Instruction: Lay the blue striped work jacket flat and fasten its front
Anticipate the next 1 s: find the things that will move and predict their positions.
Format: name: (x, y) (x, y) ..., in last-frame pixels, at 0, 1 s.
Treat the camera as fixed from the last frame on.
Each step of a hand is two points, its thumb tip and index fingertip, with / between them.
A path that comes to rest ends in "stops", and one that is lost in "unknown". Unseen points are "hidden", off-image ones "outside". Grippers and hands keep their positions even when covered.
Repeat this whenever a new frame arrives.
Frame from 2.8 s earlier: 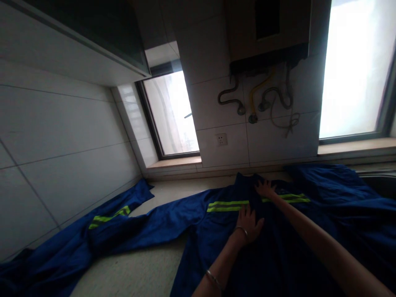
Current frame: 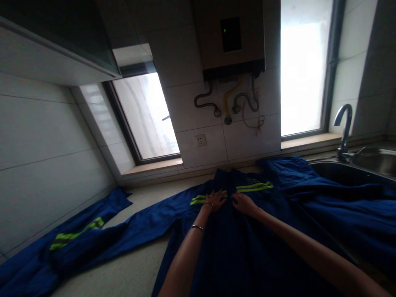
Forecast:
blue work jacket with yellow stripes: (238, 235) (245, 241)
right hand: (235, 200)/(232, 198) (264, 199)/(260, 192)

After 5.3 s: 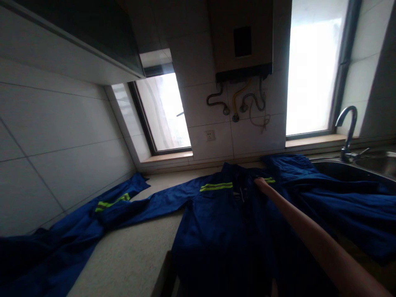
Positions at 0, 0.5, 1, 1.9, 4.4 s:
blue work jacket with yellow stripes: hidden (245, 222) (245, 223) (242, 211) (242, 212)

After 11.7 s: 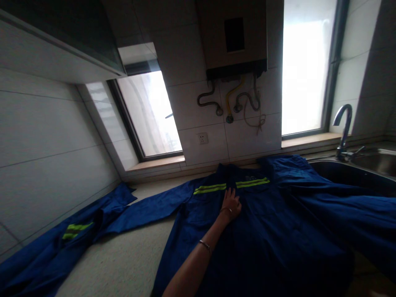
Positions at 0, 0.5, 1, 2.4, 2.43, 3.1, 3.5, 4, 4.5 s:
blue work jacket with yellow stripes: (241, 227) (238, 220) (236, 218) (232, 214) (234, 218) stops
left hand: (243, 204)/(241, 198) (228, 197)/(232, 193) (228, 200)/(223, 193) (234, 203)/(229, 194) unknown

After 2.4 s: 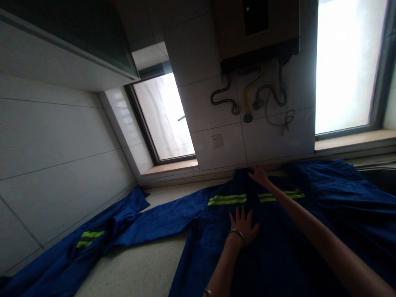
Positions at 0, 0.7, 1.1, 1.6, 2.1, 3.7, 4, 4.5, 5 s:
right hand: (247, 176)/(249, 172) (255, 170)/(254, 173) (248, 167)/(247, 168) (241, 178)/(239, 175) (246, 183)/(245, 180) (206, 192)/(210, 185) (230, 174)/(229, 171) unknown

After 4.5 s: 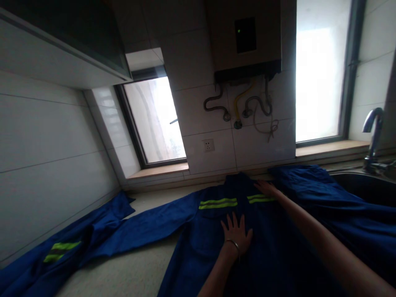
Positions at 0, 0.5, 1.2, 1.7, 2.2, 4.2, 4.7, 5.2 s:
blue work jacket with yellow stripes: (249, 241) (248, 239) (248, 239) (247, 240) (246, 242) (269, 283) (272, 291) outside
left hand: (252, 229)/(243, 216) (253, 229)/(243, 215) (254, 230)/(249, 215) (256, 233)/(252, 216) (252, 231)/(249, 216) (244, 227)/(247, 223) outside outside

